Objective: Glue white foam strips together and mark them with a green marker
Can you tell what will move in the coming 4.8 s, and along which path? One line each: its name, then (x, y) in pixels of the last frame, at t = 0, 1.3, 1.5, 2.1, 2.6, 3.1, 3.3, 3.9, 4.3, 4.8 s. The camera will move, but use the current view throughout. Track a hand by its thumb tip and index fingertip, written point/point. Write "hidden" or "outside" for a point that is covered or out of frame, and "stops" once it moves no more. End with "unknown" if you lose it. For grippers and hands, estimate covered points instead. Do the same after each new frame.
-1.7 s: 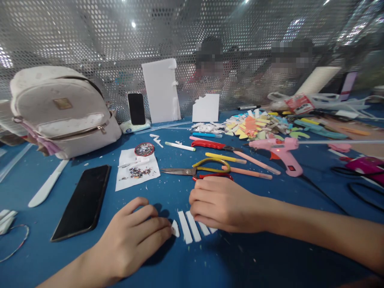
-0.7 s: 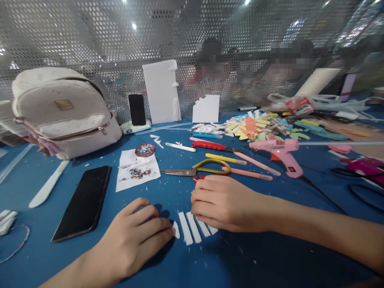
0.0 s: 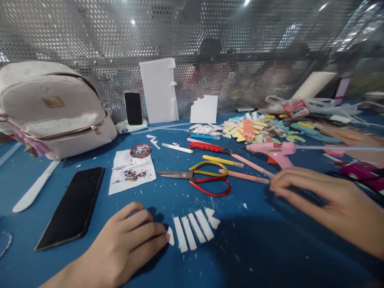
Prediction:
pink hot glue gun: (277, 152) (225, 211) (213, 215) (207, 215) (207, 214) (208, 214) (208, 214) (211, 214) (208, 215) (203, 214)
left hand: (157, 242)/(171, 237) (151, 253)/(169, 240) (150, 254)/(168, 241) (149, 255)/(167, 242) (149, 254)/(168, 239) stops
right hand: (277, 194)/(274, 194) (227, 225)/(240, 240) (217, 226)/(228, 238) (213, 229)/(231, 239) (213, 230)/(226, 238) (213, 229)/(231, 239) (213, 228)/(231, 240) (216, 228)/(236, 241) (213, 228)/(237, 242) (208, 229)/(226, 239)

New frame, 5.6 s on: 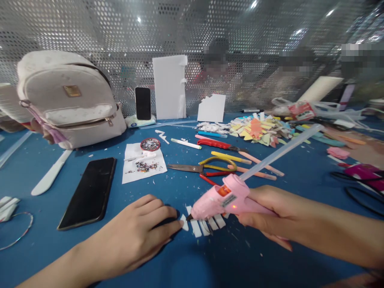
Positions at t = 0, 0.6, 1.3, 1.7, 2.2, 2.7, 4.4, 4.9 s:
pink hot glue gun: (230, 199) (229, 202) (227, 199) (224, 196) (221, 193) (222, 197) (238, 206) (294, 172)
right hand: (233, 212)/(249, 230) (231, 217)/(246, 233) (228, 212)/(246, 226) (225, 209)/(239, 222) (224, 208)/(245, 225) (225, 213)/(237, 227) (239, 221)/(246, 229) (293, 187)/(315, 211)

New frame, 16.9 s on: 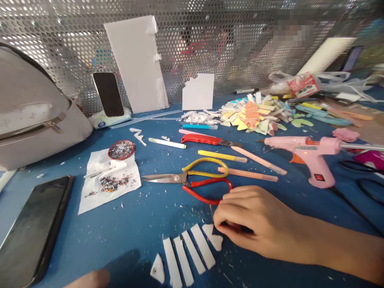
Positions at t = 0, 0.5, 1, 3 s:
right hand: (223, 217)/(227, 230) (224, 222)/(228, 233) (225, 227)/(227, 232) (305, 157)/(313, 171)

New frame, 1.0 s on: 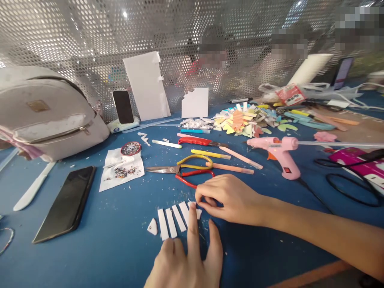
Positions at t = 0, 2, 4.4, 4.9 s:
pink hot glue gun: (278, 148) (274, 144) hidden (175, 197)
left hand: (204, 245)/(208, 222) (216, 251)/(219, 226) (220, 255)/(219, 225) (219, 255)/(219, 226)
right hand: (205, 202)/(205, 205) (268, 152)/(279, 164) unknown

